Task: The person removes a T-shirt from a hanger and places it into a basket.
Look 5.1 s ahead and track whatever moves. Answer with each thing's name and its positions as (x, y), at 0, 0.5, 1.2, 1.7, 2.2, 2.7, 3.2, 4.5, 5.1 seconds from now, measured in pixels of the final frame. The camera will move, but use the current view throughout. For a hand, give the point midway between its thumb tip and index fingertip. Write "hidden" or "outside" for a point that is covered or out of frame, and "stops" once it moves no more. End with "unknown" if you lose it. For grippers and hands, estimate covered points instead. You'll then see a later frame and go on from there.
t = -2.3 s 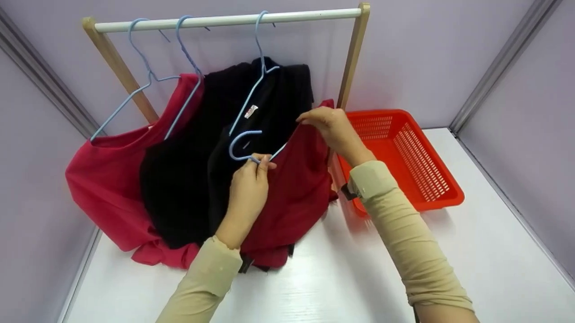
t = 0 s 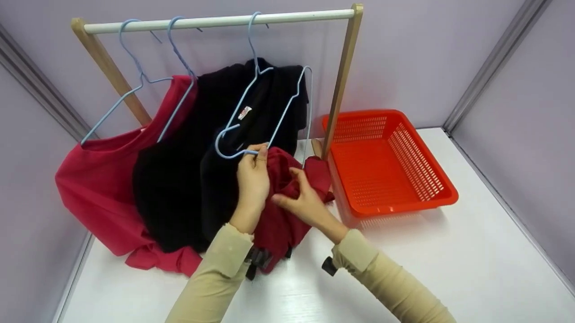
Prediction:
dark red T-shirt: (286, 206) (290, 212) (291, 215) (291, 217) (296, 217) (300, 219) (296, 220) (298, 220) (300, 203)
light blue clothes hanger: (269, 149) (275, 151) (281, 148) (279, 141) (276, 133) (279, 130) (283, 132) (286, 148) (296, 123)
left hand: (269, 145) (278, 149) (288, 155) (284, 145) (278, 135) (281, 126) (284, 129) (288, 141) (296, 119)
right hand: (281, 180) (280, 190) (284, 194) (283, 214) (285, 236) (293, 253) (297, 215) (301, 209) (314, 182)

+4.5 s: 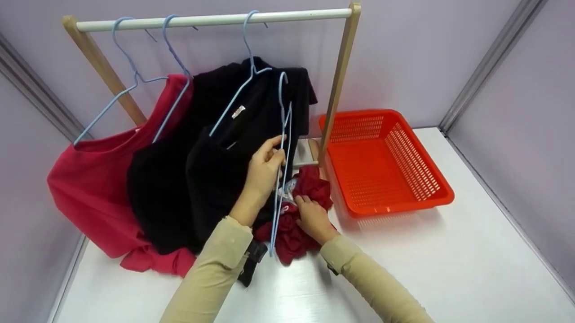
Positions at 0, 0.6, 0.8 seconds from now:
dark red T-shirt: (295, 221) (298, 203) (311, 188)
light blue clothes hanger: (283, 148) (293, 124) (294, 112)
left hand: (285, 142) (293, 119) (293, 107)
right hand: (298, 209) (311, 182) (326, 164)

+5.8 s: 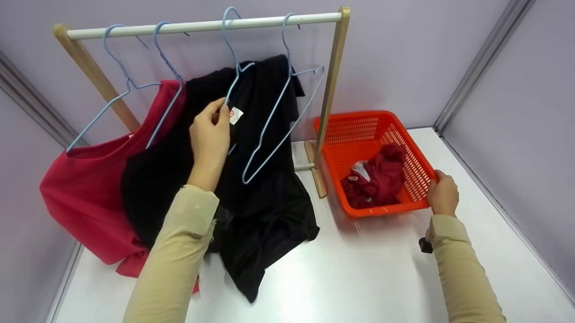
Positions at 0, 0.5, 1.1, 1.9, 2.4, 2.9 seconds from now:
black T-shirt with white label: (262, 197) (261, 193) (262, 198) (266, 208) (268, 213) (268, 215)
light blue clothes hanger: (235, 81) (229, 82) (221, 127) (236, 177) (232, 181) (229, 184)
left hand: (228, 101) (221, 111) (219, 157) (234, 186) (229, 192) (227, 196)

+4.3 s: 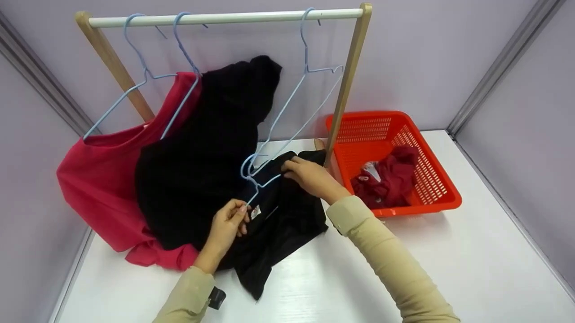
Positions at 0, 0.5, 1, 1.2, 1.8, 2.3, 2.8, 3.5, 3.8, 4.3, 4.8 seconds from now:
light blue clothes hanger: (257, 191) (262, 189) (261, 188) (261, 188) (255, 189) (251, 185) (254, 181) (256, 174) (259, 171) (262, 168) (263, 165)
left hand: (250, 205) (265, 185) (263, 185) (263, 185) (257, 188) (244, 185) (246, 201) (245, 196) (251, 191) (265, 189) (263, 183)
right hand: (284, 171) (286, 174) (286, 173) (288, 166) (312, 140) (331, 142) (334, 147) (311, 175) (282, 196) (261, 216) (261, 227)

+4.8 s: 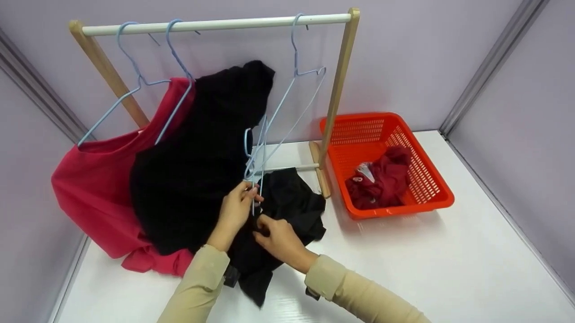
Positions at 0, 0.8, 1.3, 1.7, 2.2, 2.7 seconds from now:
black T-shirt with white label: (279, 220) (279, 222) (274, 224) (270, 228) (266, 236) (283, 201)
light blue clothes hanger: (258, 168) (252, 165) (247, 163) (244, 160) (239, 143) (244, 128)
left hand: (259, 186) (250, 168) (247, 165) (246, 160) (235, 148) (243, 128)
right hand: (258, 230) (263, 242) (269, 231) (272, 233) (279, 231) (309, 196)

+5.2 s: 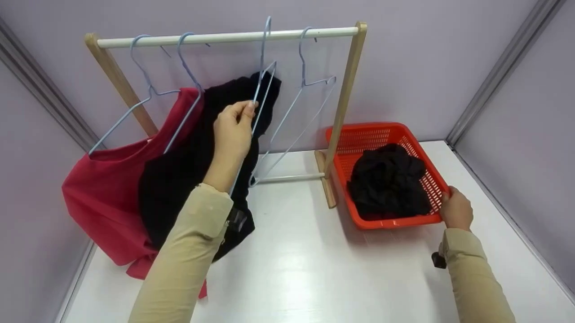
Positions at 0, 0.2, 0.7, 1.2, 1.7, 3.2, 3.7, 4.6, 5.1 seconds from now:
light blue clothes hanger: (197, 100) (197, 100) (197, 100) (197, 100) (197, 100) (202, 101) (194, 95) (200, 116) (212, 151)
plain black T-shirt: (192, 170) (192, 170) (192, 170) (192, 170) (192, 170) (218, 178) (217, 170) (225, 179) (234, 192)
left hand: (256, 103) (255, 99) (259, 106) (257, 110) (230, 111) (197, 123) (188, 118) (191, 142) (203, 175)

